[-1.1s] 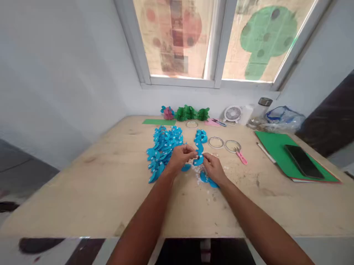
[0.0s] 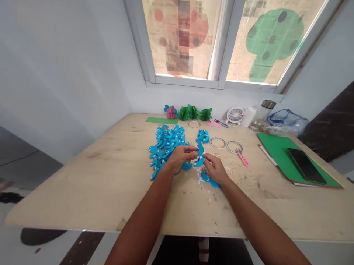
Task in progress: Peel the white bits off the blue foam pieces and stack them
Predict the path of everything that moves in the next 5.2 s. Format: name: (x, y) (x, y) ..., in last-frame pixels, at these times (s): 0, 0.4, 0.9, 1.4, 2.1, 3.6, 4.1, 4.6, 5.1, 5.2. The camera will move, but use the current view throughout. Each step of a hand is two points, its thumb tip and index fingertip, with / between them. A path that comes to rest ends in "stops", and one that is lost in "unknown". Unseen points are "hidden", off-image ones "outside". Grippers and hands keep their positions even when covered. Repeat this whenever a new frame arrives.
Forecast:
blue wavy foam piece: (200, 154) (200, 155) (199, 155) (200, 154) (199, 154) (202, 153) (204, 151) (207, 149) stops
right hand: (203, 160)/(201, 165) (203, 160)/(200, 165) (203, 160)/(201, 166) (203, 160)/(200, 165) (203, 160)/(198, 158) (203, 157)/(201, 159) (206, 154)/(203, 155) (209, 153)/(206, 154) stops

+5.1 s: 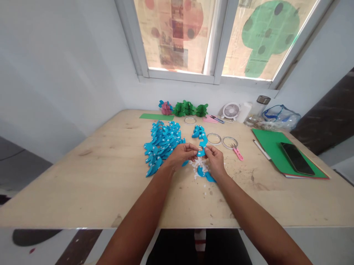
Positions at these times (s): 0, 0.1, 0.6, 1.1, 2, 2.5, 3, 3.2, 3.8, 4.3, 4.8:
blue wavy foam piece: (203, 145) (203, 145) (204, 145) (204, 145) (204, 145) (203, 145) (200, 147) (195, 150) (193, 152) (192, 153) (190, 153)
left hand: (200, 154)/(198, 152) (200, 153)/(198, 152) (201, 152)/(199, 152) (203, 156)/(200, 152) (202, 152)/(199, 154) (201, 153)/(197, 155) (200, 149)/(199, 144) (199, 148)/(195, 151) (198, 146)/(193, 148) (194, 142)/(193, 145) (191, 141)/(191, 145)
right hand: (205, 148)/(202, 149) (205, 148)/(202, 149) (206, 148)/(203, 149) (206, 148)/(203, 149) (205, 148)/(204, 149) (204, 149)/(202, 149) (201, 151)/(198, 152) (197, 155)/(194, 157) (196, 156)/(193, 158) (196, 156)/(193, 158) (194, 158)/(192, 160)

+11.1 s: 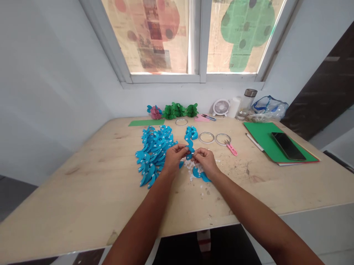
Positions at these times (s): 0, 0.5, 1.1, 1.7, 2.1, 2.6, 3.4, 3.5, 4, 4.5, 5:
blue wavy foam piece: (191, 149) (190, 149) (193, 149) (197, 150) (201, 149) (193, 150) (193, 151) (193, 151) (196, 155) (195, 156) (194, 159)
left hand: (190, 149)/(188, 149) (188, 148)/(187, 148) (192, 150)/(191, 151) (195, 153)/(195, 155) (197, 154)/(199, 155) (192, 150)/(191, 150) (192, 150)/(190, 151) (193, 151)/(191, 151) (196, 155)/(194, 155) (192, 150)/(192, 151) (192, 151)/(195, 151)
right hand: (194, 155)/(194, 157) (199, 154)/(197, 153) (194, 154)/(193, 152) (197, 155)/(195, 155) (198, 155)/(194, 152) (198, 150)/(195, 152) (199, 151)/(196, 149) (199, 149)/(196, 152) (196, 150)/(194, 149) (198, 149)/(195, 150) (195, 153)/(192, 153)

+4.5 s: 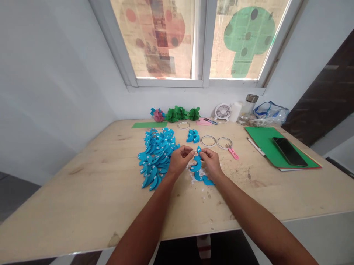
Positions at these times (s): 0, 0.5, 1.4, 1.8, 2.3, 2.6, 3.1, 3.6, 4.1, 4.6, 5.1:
blue wavy foam piece: (197, 159) (196, 162) (196, 162) (195, 163) (195, 163) (198, 159) (200, 158) (192, 151) (199, 146) stops
left hand: (195, 153)/(194, 154) (194, 154)/(197, 154) (194, 154)/(196, 155) (194, 154)/(195, 156) (190, 152)/(191, 155) (187, 153)/(191, 153) (192, 154)/(194, 152) (190, 150)/(189, 148) (194, 152)/(193, 151) (194, 153)/(194, 152) (194, 155)/(196, 156)

